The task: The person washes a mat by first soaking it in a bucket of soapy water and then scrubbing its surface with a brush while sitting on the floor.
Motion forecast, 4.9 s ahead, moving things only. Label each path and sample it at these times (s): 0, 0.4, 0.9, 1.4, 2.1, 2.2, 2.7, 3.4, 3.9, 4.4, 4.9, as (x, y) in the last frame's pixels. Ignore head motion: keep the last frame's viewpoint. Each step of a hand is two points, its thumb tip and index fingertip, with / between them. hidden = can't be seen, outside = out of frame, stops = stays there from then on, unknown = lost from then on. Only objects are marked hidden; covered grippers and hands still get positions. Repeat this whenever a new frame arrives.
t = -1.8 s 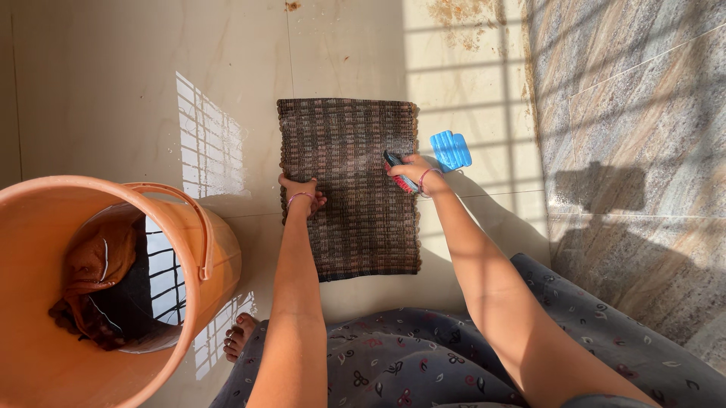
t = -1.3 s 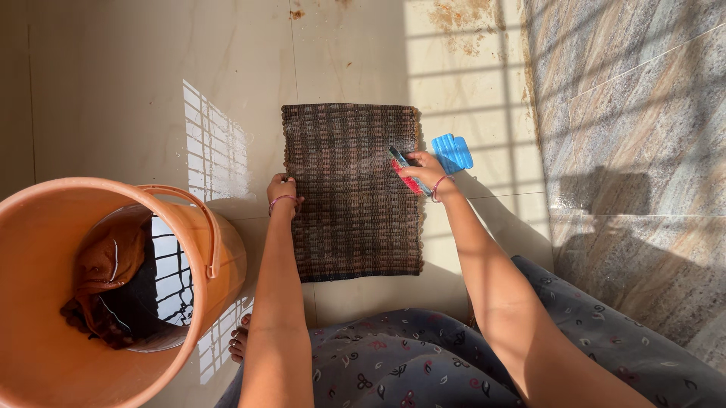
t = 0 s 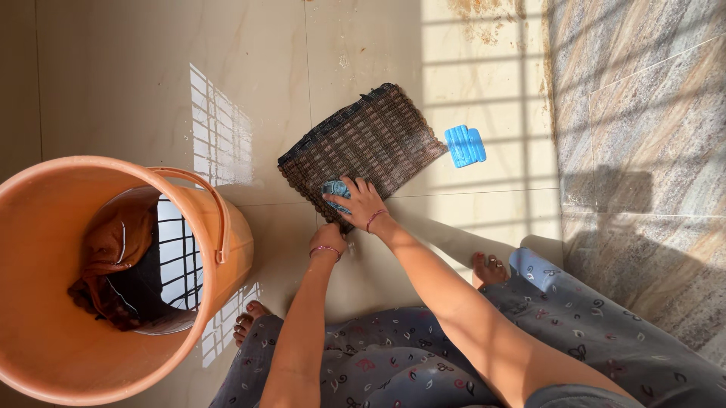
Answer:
dark brown woven mat: (362, 152) (355, 158) (360, 173) (367, 184) (368, 191) (366, 190) (365, 190) (370, 191) (375, 194) (376, 195) (387, 195)
blue oval scrub brush with red bristles: (338, 196) (430, 143) (428, 171) (327, 203) (339, 167) (393, 139) (323, 178) (360, 150) (409, 164) (411, 160) (358, 183)
left hand: (344, 234)/(340, 231) (344, 227)/(334, 221) (333, 239)/(334, 211) (344, 246)/(344, 242) (340, 248)/(339, 251) (340, 249)/(340, 251) (339, 247)/(339, 249) (337, 246)/(338, 246) (321, 203)/(305, 169) (313, 198)/(310, 182) (345, 228)/(353, 215)
right hand: (342, 209)/(330, 192) (417, 157)/(421, 132) (419, 189)/(416, 163) (337, 213)/(322, 192) (345, 181)/(333, 158) (385, 157)/(381, 132) (330, 188)/(318, 167) (355, 165)/(351, 139) (402, 172)/(417, 147) (400, 169)/(416, 143) (358, 200)/(349, 178)

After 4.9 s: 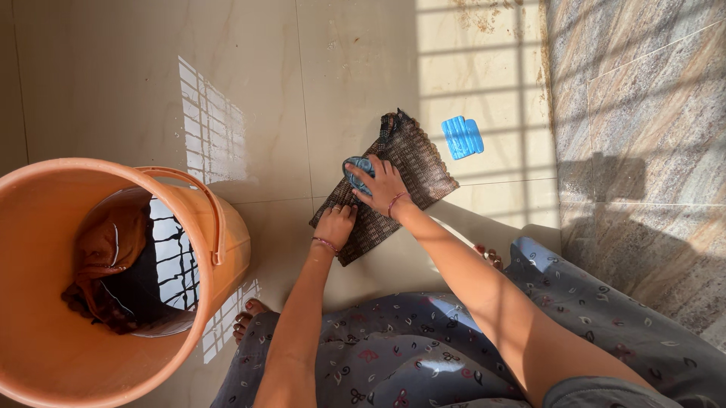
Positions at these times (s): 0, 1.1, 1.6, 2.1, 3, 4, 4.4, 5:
dark brown woven mat: (388, 187) (382, 193) (382, 187) (381, 193) (371, 0) (348, 102) stops
blue oval scrub brush with red bristles: (361, 175) (431, 147) (470, 167) (478, 192) (478, 192) (466, 172) (370, 166) (418, 162)
left hand: (346, 220)/(354, 207) (342, 223)/(355, 206) (329, 200)/(329, 187) (333, 206)/(335, 195) outside (342, 209)/(349, 185) (343, 214)/(350, 190) (334, 220)/(350, 194)
right hand: (359, 192)/(351, 169) (417, 160)/(421, 134) (451, 176)/(476, 151) (392, 164)/(384, 136) outside (450, 185)/(469, 160) (363, 185)/(362, 159) (405, 176)/(412, 152)

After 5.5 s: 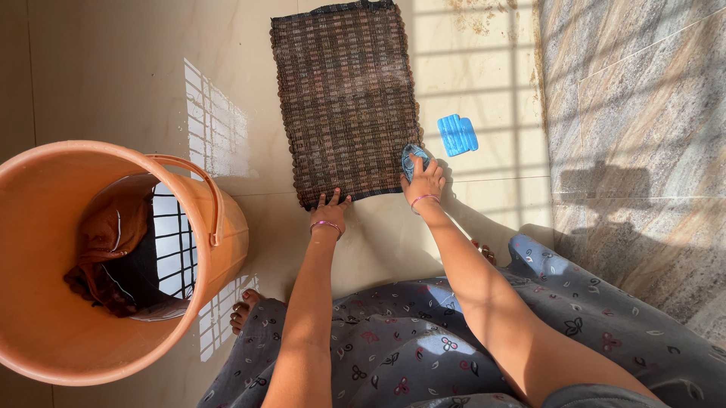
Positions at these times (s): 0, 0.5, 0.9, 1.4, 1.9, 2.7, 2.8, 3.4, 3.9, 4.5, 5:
dark brown woven mat: (347, 104) (351, 103) (352, 105) (352, 110) (355, 120) stops
blue oval scrub brush with red bristles: (416, 164) (350, 175) (360, 173) (363, 180) (340, 188) (342, 141) (390, 112) (366, 111) (339, 159) (363, 152) (339, 183)
left hand: (330, 224)/(349, 196) (335, 222)/(351, 197) (336, 225)/(352, 197) (340, 227)/(352, 204) (341, 230)/(343, 225) (325, 210)/(325, 193) (325, 213)/(326, 196) (324, 217)/(329, 196) (321, 220)/(324, 199) (316, 222)/(326, 196) (318, 227)/(328, 197)
right hand: (403, 177)/(413, 154) (352, 193)/(346, 169) (360, 193)/(357, 168) (362, 202)/(358, 175) (342, 208)/(334, 184) (343, 162)/(337, 140) (384, 132)/(389, 109) (362, 130)/(364, 107) (340, 180)/(335, 155) (358, 172)/(359, 148) (342, 196)/(340, 169)

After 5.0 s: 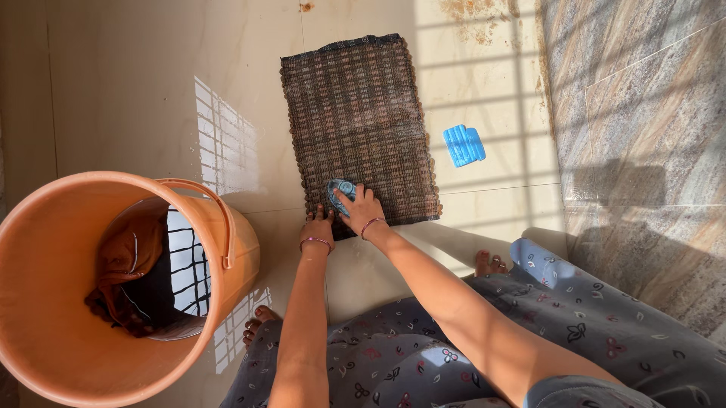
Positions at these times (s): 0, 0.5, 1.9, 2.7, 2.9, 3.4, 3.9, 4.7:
dark brown woven mat: (360, 137) (358, 131) (356, 140) (365, 162) (365, 169) (368, 168) (373, 173) (373, 181)
blue oval scrub brush with red bristles: (344, 197) (383, 181) (403, 155) (354, 178) (403, 155) (349, 162) (322, 178) (351, 127)
left hand: (324, 241)/(333, 211) (316, 237)/(329, 208) (320, 182)/(308, 181) (363, 222)/(362, 195) (362, 234)/(366, 203) (359, 245)/(367, 210) (360, 249)/(372, 214) (363, 252)/(375, 217)
right hand: (347, 209)/(345, 182) (369, 196)/(378, 171) (395, 177)/(409, 138) (348, 194)/(351, 164) (393, 169)/(399, 144) (350, 180)/(344, 153) (325, 196)/(314, 169) (347, 144)/(347, 117)

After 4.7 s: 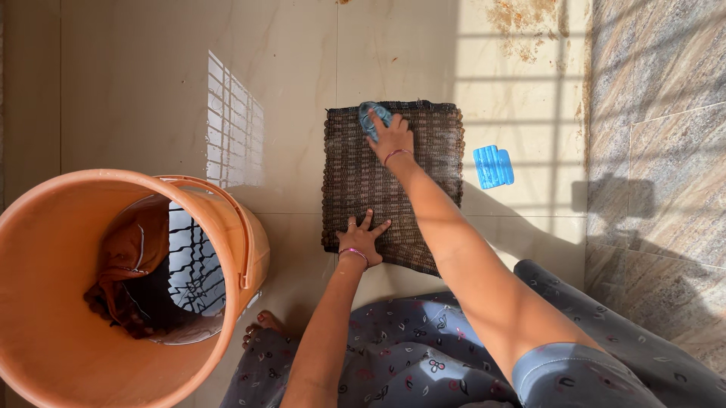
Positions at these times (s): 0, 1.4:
blue oval scrub brush with red bristles: (375, 121) (354, 147)
right hand: (368, 139)/(372, 110) (352, 166)/(349, 138)

